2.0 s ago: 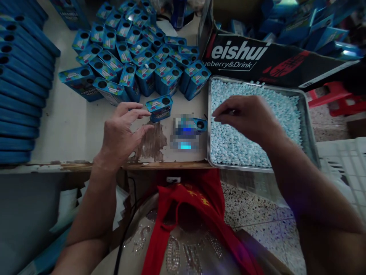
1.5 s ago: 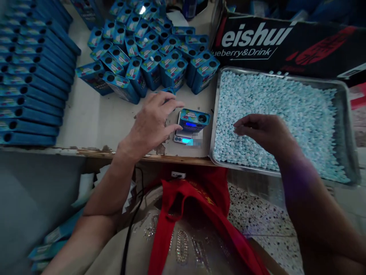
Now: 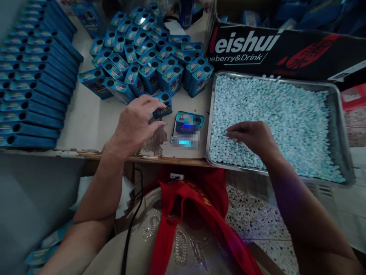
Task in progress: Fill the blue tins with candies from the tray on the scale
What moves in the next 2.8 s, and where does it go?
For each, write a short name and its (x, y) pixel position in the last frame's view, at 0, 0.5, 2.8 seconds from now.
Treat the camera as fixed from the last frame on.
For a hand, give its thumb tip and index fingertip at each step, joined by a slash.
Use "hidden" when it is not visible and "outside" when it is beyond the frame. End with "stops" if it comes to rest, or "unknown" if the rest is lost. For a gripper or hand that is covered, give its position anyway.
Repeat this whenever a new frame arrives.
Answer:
left hand: (166, 121)/(167, 109) (165, 127)/(172, 115) (64, 79)/(51, 61)
right hand: (226, 134)/(226, 133) (217, 117)/(217, 117) unknown

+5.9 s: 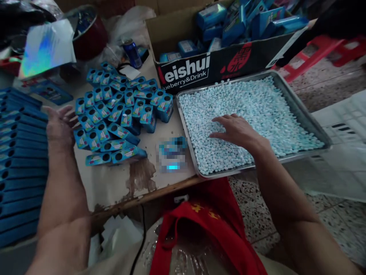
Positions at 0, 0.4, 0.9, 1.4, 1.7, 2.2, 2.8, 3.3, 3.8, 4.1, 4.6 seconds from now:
blue candy tin: (173, 147) (173, 147) (173, 147) (174, 149) (187, 135) (212, 133) (208, 130) (167, 150) (167, 153) stops
handful of pale blue candies: hidden hidden (225, 133) (215, 131) (223, 115) (242, 118) hidden hidden hidden hidden hidden
left hand: (39, 88)/(73, 110) (88, 165)/(77, 159) (128, 182)/(125, 176) (174, 155)/(164, 141) (191, 139)/(184, 128) (215, 137)/(211, 124) (206, 136)/(200, 123) (168, 154)/(158, 139) (149, 158)/(140, 148) (141, 161)/(135, 154) (149, 162)/(148, 157)
right hand: (210, 135)/(211, 122) (211, 142)/(208, 138) (221, 139)/(219, 140) (206, 140)/(209, 136) (217, 104)/(220, 111) (248, 80)/(225, 97) (293, 82)/(256, 105) (210, 142)/(210, 140) (228, 120)/(236, 124) (211, 136)/(219, 136) (213, 135)/(219, 135)

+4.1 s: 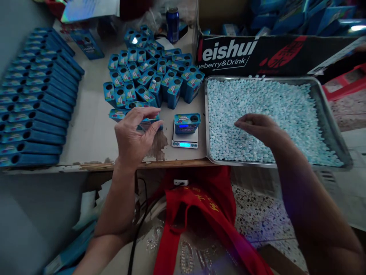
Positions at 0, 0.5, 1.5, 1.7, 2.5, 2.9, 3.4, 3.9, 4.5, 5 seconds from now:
blue candy tin: (187, 123) (187, 123) (225, 110) (227, 109) (185, 120) (185, 120) (185, 120) (201, 112) (230, 112) (183, 119)
handful of pale blue candies: hidden hidden hidden hidden (254, 120) (256, 118) (254, 121) (248, 99) hidden hidden
left hand: (163, 119)/(159, 111) (168, 125)/(169, 118) (225, 118)/(226, 105) (227, 116)/(228, 104) (176, 120)/(175, 103) (173, 111)/(171, 100) (178, 118)/(180, 108) (201, 120)/(203, 107) (229, 121)/(233, 108) (186, 124)/(188, 110)
right hand: (229, 122)/(236, 125) (232, 120)/(236, 123) (286, 59)/(246, 85) (291, 59)/(256, 81) (248, 114)/(248, 117) (255, 105)/(260, 118) (251, 112)/(253, 114) (267, 68)/(251, 92) (289, 60)/(251, 82) (231, 127)/(229, 123)

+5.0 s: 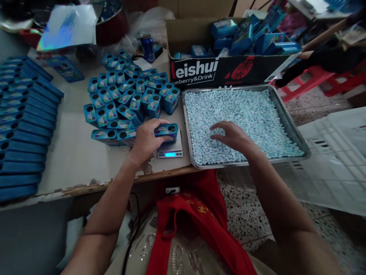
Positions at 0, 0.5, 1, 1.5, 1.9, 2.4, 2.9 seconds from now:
left hand: (170, 137)/(170, 125) (151, 135)/(148, 123) (154, 134)/(153, 125) (156, 142)/(158, 130) (151, 140)/(153, 129) (150, 138)/(150, 129) (160, 145)/(163, 118)
right hand: (211, 135)/(210, 131) (214, 136)/(213, 135) (214, 139)/(211, 138) (192, 132)/(189, 131) (180, 131)/(169, 135) (199, 125)/(197, 125) (208, 143)/(207, 140)

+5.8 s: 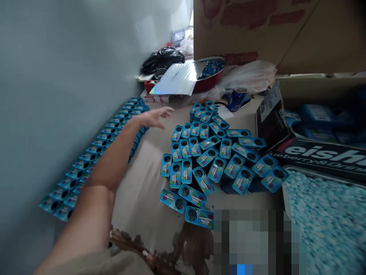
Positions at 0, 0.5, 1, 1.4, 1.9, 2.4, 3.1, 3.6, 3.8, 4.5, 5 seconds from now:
blue candy tin: hidden hidden (243, 218) (264, 249) outside outside outside outside outside (281, 262) outside

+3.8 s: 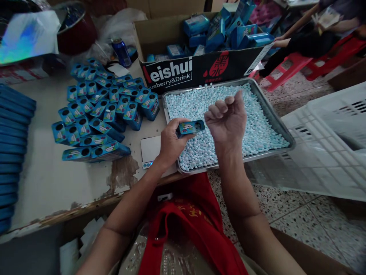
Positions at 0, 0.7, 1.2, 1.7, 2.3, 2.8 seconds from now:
blue candy tin: (190, 128) (147, 148) (144, 151) (144, 151) (148, 149) (150, 149)
left hand: (193, 135)/(189, 123) (153, 156)/(141, 136) (113, 160)/(103, 148) (125, 153)/(122, 146) (144, 159)/(140, 141) (133, 157)/(129, 142)
right hand: (238, 82)/(220, 104) (196, 133)/(198, 129) (198, 133)/(197, 129) (161, 140)/(159, 139) (159, 142)/(153, 144) (161, 137)/(154, 143)

